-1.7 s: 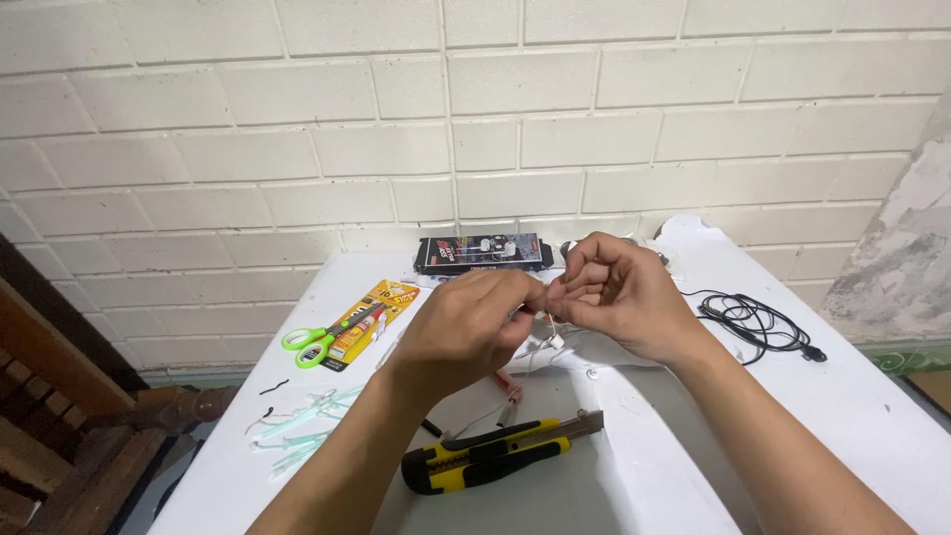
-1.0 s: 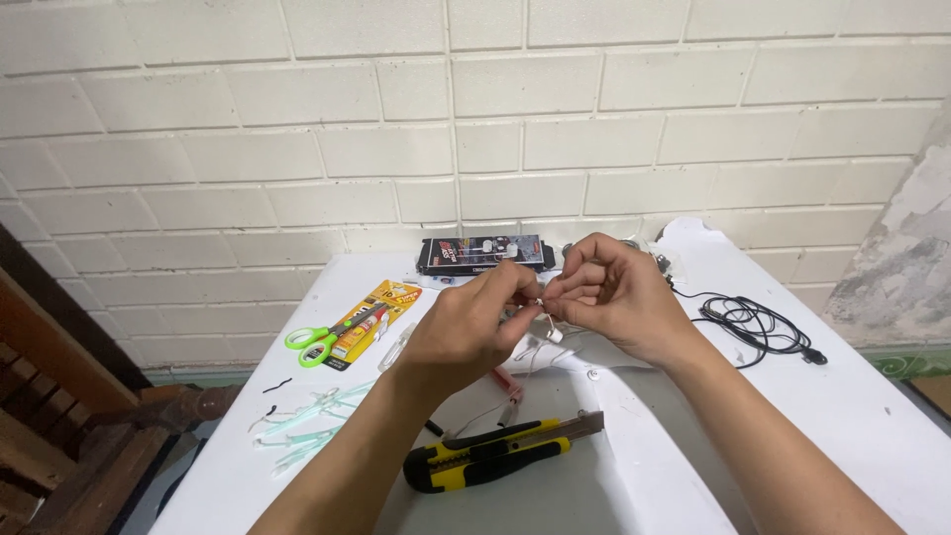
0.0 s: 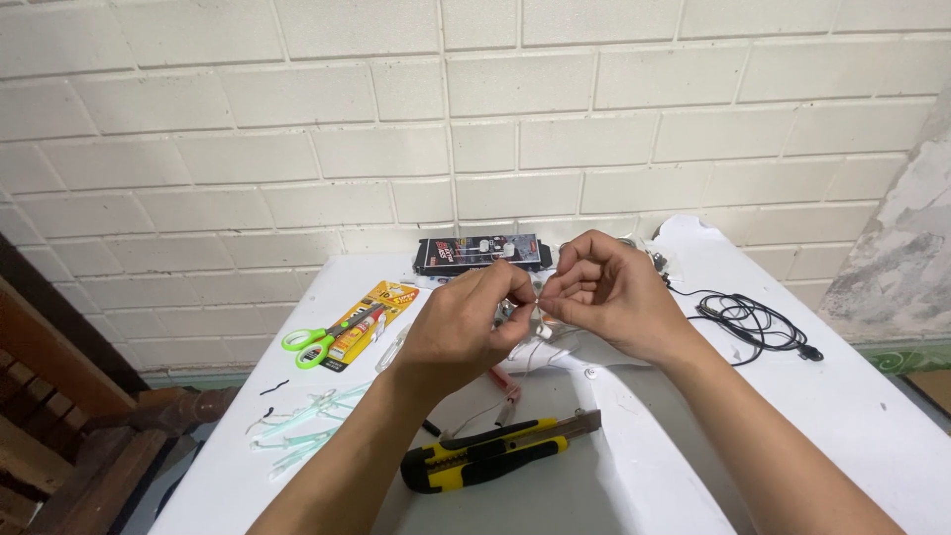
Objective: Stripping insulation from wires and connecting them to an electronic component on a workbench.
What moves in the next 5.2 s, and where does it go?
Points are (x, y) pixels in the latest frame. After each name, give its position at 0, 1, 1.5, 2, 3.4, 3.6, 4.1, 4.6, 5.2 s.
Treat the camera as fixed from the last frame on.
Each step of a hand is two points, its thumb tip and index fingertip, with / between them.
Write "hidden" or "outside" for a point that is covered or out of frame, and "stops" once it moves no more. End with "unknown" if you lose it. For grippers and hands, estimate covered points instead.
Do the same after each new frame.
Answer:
thin white wires with small blue component: (538, 314) (539, 322) (535, 326) (536, 323) (543, 318) (548, 314) (563, 320) stops
left hand: (528, 304)/(527, 302) (534, 315)/(539, 305) (529, 317)/(533, 317) (527, 314)/(532, 303) (528, 316)/(530, 302) (541, 315)/(534, 295) (555, 315)/(549, 304) (561, 316)/(547, 316) (557, 313)/(550, 318)
right hand: (542, 314)/(554, 274) (540, 320)/(553, 288) (544, 314)/(561, 295) (538, 320)/(544, 292) (547, 315)/(563, 292) (555, 313)/(571, 283) (577, 321)/(590, 273) (587, 323)/(603, 273) (583, 320)/(600, 273)

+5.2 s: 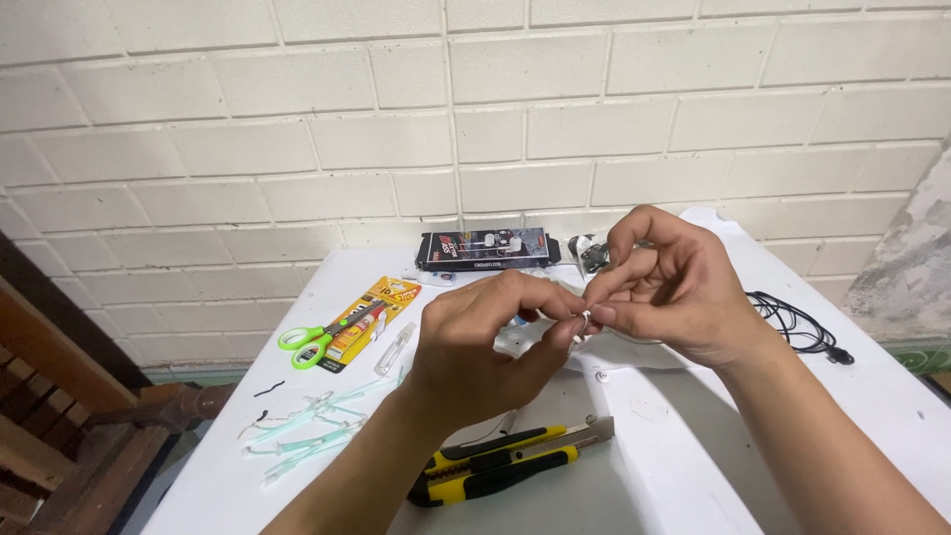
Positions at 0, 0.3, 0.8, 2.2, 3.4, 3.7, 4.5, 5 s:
thin white wires with small blue component: (584, 320) (578, 317) (565, 313) (552, 326) (545, 310) (546, 312) (551, 323) (543, 327)
left hand: (571, 316)/(564, 322) (566, 308)/(560, 325) (550, 296)/(547, 310) (535, 310)/(543, 313) (536, 305)/(516, 297) (539, 306)/(519, 302) (536, 303)/(544, 307) (523, 315)/(535, 311)
right hand: (598, 321)/(617, 270) (591, 314)/(612, 263) (579, 311)/(603, 264) (561, 325)/(563, 296) (557, 311)/(572, 264) (556, 312)/(571, 265) (552, 311)/(560, 275) (551, 314)/(554, 283)

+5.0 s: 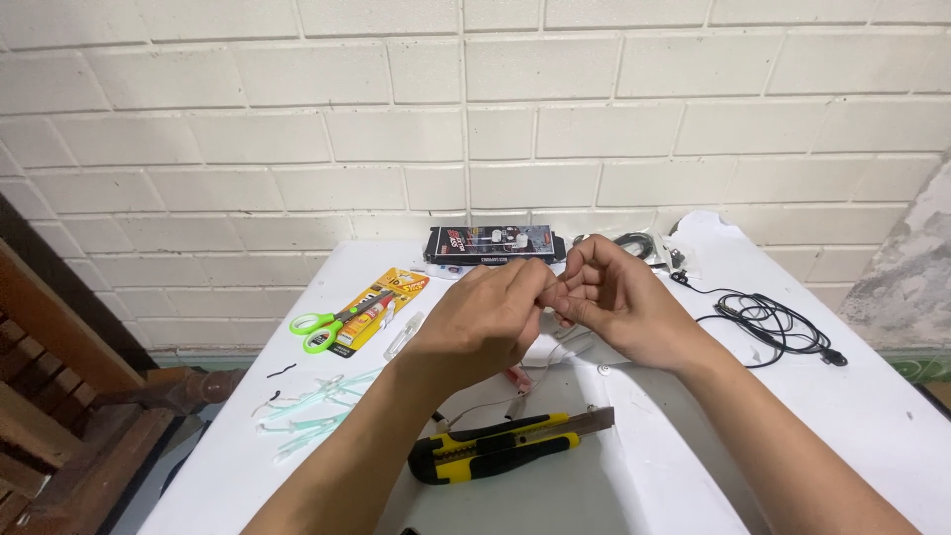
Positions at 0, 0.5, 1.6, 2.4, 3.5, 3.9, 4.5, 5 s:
thin white wires with small blue component: (550, 318) (554, 314) (545, 310) (544, 313) (543, 305) (545, 306) (549, 299) (555, 299)
left hand: (531, 306)/(543, 302) (544, 300)/(549, 297) (530, 292)/(529, 297) (531, 300)/(530, 309) (529, 295)/(520, 297) (533, 298)/(513, 300) (543, 294)/(509, 283) (549, 297)/(512, 283)
right hand: (558, 306)/(562, 277) (561, 304)/(566, 270) (558, 308)/(554, 280) (552, 311)/(556, 291) (550, 303)/(568, 275) (551, 305)/(569, 275) (557, 297)/(584, 253) (567, 298)/(594, 248)

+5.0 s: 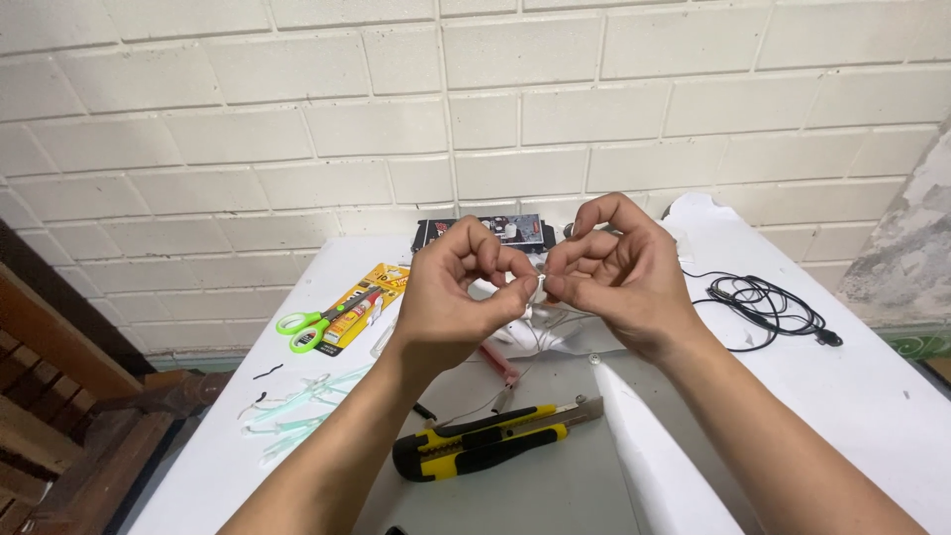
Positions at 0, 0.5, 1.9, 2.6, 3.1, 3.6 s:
left hand: (532, 289)/(493, 276) (530, 276)/(517, 283) (512, 274)/(512, 281) (512, 291)/(504, 274) (532, 284)/(496, 248) (528, 275)/(495, 249)
right hand: (551, 289)/(577, 236) (549, 285)/(578, 237) (536, 290)/(571, 246) (536, 294)/(560, 260) (548, 280)/(568, 235) (540, 301)/(543, 261)

